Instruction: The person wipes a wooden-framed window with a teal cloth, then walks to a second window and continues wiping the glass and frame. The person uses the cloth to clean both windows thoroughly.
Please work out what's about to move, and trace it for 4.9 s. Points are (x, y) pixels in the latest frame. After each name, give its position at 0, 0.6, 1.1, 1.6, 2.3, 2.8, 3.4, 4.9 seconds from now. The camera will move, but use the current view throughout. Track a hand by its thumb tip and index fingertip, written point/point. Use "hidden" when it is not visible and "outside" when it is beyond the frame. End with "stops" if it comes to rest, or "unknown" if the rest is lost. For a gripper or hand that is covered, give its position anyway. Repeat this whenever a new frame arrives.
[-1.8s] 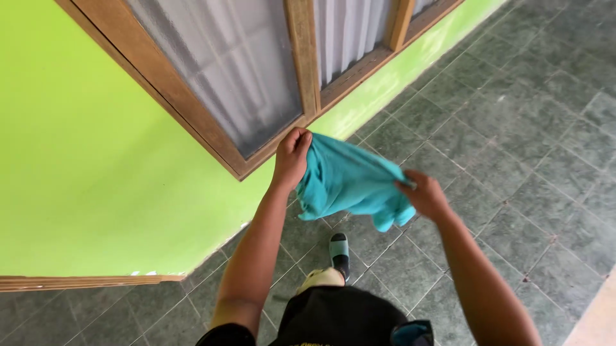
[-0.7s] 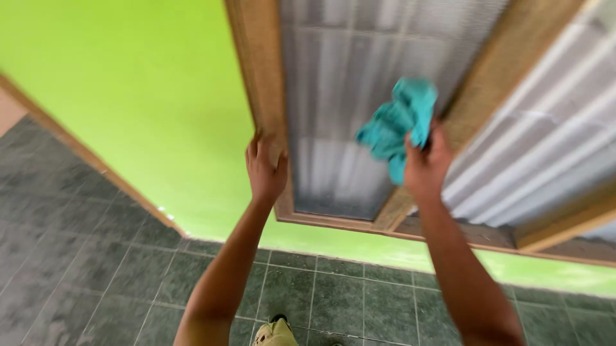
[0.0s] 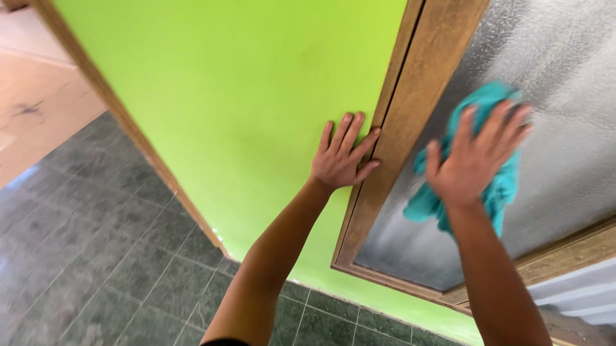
teal cloth: (472, 161) (451, 156) (426, 214) (531, 143) outside outside (468, 291) (374, 270)
left hand: (380, 161)/(378, 130) (379, 162)/(385, 133) (380, 164)/(385, 133) (394, 157)/(384, 138) (483, 163)/(496, 131) (479, 170)/(491, 134) (488, 170)/(499, 132) (393, 150)/(417, 121)
right hand: (431, 142)/(473, 108) (451, 115)/(459, 83) (398, 188)/(408, 167) (585, 54)/(591, 44) outside (610, 181)/outside (479, 281)/(482, 264) (394, 252)/(388, 237)

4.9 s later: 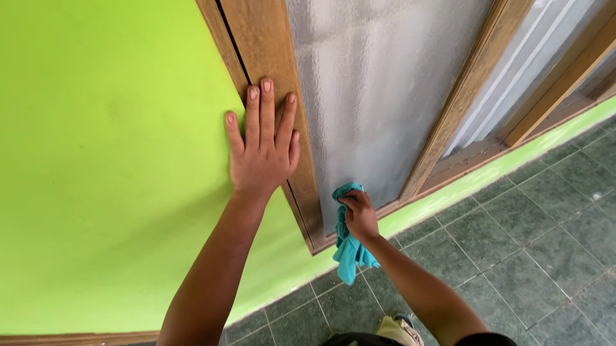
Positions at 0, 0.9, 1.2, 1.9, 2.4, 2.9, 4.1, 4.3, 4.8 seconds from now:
teal cloth: (350, 234) (348, 195) (354, 119) (464, 11) (437, 117) (447, 83) (483, 25) (451, 37) (397, 61)
left hand: (297, 134)/(297, 92) (299, 133)/(298, 92) (298, 136)/(295, 92) (366, 122)/(355, 94) (367, 120)/(358, 92) (359, 122)/(356, 91) (295, 63)/(271, 6) (295, 64)/(270, 11) (299, 70)/(273, 8)
right hand: (352, 206)/(339, 198) (347, 180)/(338, 168) (330, 108)/(342, 90) (425, 14)/outside (409, 120)/(426, 87) (419, 76)/(441, 39) (461, 5)/outside (425, 22)/outside (357, 57)/(343, 22)

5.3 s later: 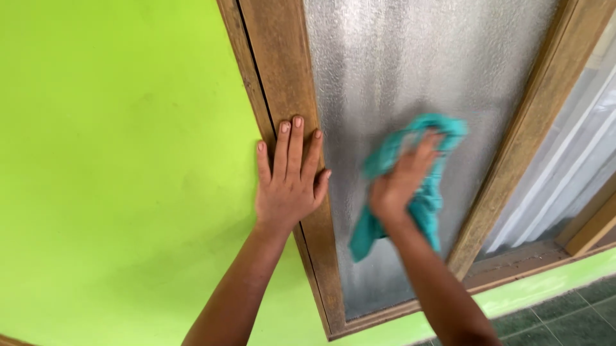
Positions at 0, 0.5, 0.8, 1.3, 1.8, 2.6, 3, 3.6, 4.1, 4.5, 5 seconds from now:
teal cloth: (406, 185) (458, 200) (437, 240) (457, 157) (400, 157) (379, 187) (490, 175) (452, 252) (434, 268) (431, 270) (459, 170)
left hand: (331, 168)/(322, 130) (332, 175)/(323, 134) (332, 171)/(317, 130) (333, 177)/(321, 139) (320, 179)/(319, 140) (333, 184)/(323, 148) (363, 208)/(343, 183) (365, 202)/(345, 178) (360, 202)/(340, 180) (362, 203)/(343, 179) (366, 209)/(349, 181)
right hand: (396, 159)/(416, 136) (449, 175)/(481, 155) (434, 220)/(465, 207) (433, 125)/(475, 92) (343, 151)/(337, 121) (337, 191)/(323, 165) (447, 175)/(457, 142) (422, 251)/(424, 233) (415, 274)/(421, 251) (418, 279)/(429, 254) (428, 161)/(458, 126)

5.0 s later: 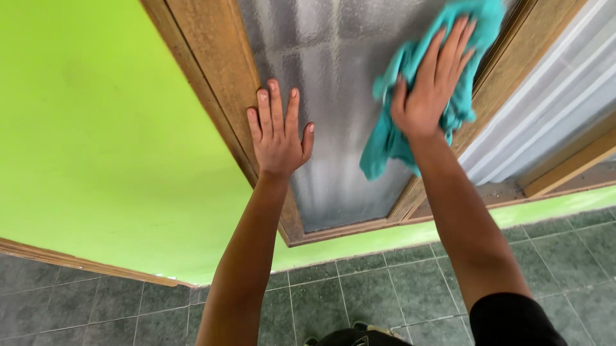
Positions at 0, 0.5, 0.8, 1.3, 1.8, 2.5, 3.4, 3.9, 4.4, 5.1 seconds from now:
teal cloth: (428, 88) (324, 179) (320, 167) (310, 178) (387, 178) (403, 150) (347, 233) (312, 241) (293, 251) (286, 222)
left hand: (313, 124)/(295, 88) (263, 141)/(256, 110) (262, 142)/(254, 111) (258, 143)/(249, 109) (272, 141)/(256, 107) (284, 189)/(271, 168) (285, 255)/(290, 232) (266, 274)/(270, 261) (261, 264)/(265, 253) (259, 240)/(265, 235)
right hand: (395, 74)/(440, 29) (294, 179)/(283, 159) (297, 160)/(295, 136) (290, 172)/(280, 150) (389, 164)/(421, 148) (397, 123)/(442, 114) (383, 220)/(378, 219) (330, 229)/(330, 226) (303, 241)/(303, 232) (296, 213)/(300, 202)

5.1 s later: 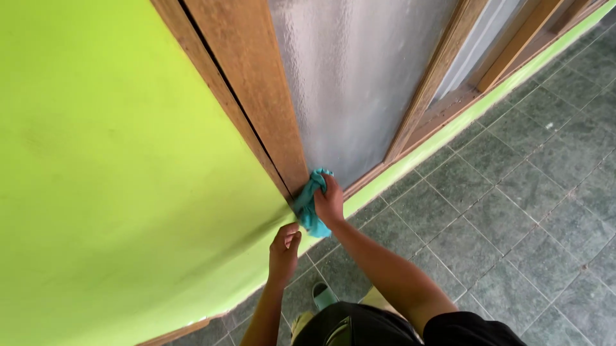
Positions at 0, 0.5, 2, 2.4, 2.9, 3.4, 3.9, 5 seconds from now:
teal cloth: (314, 204) (322, 201) (403, 77) (430, 97) (443, 228) (511, 225) (592, 155) outside
left hand: (297, 234)/(298, 226) (298, 237)/(296, 231) (359, 184)/(352, 177) (371, 201)/(366, 194) (446, 221)/(414, 196) (510, 194)/(507, 190) outside outside
right hand: (320, 190)/(317, 179) (316, 184)/(318, 172) (364, 102)/(354, 77) (407, 94)/(394, 81) (433, 202)/(421, 189) (514, 227)/(507, 202) (555, 206)/(555, 187) outside

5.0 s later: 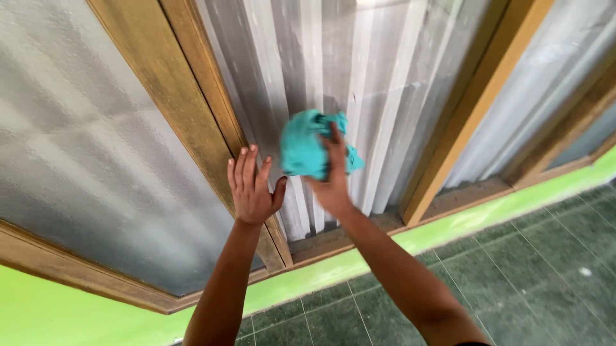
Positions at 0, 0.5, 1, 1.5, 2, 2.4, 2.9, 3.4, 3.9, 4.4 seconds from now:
teal cloth: (316, 146) (304, 125) (419, 105) (345, 116) (406, 103) (398, 116) (400, 110) (388, 113) (315, 132) (400, 113)
left hand: (285, 178)/(270, 157) (264, 164)/(250, 144) (268, 151)/(260, 139) (272, 154)/(261, 138) (260, 160)/(253, 141) (251, 148)/(240, 128) (252, 149)/(241, 131) (253, 153)/(242, 135) stops
right hand: (297, 173)/(316, 135) (292, 129)/(287, 123) (424, 97)/(454, 82) (316, 115)/(330, 111) (399, 92)/(407, 85) (358, 100)/(392, 92) (391, 108)/(403, 103) (382, 106)/(386, 104) (281, 129)/(298, 105) (377, 111)/(393, 97)

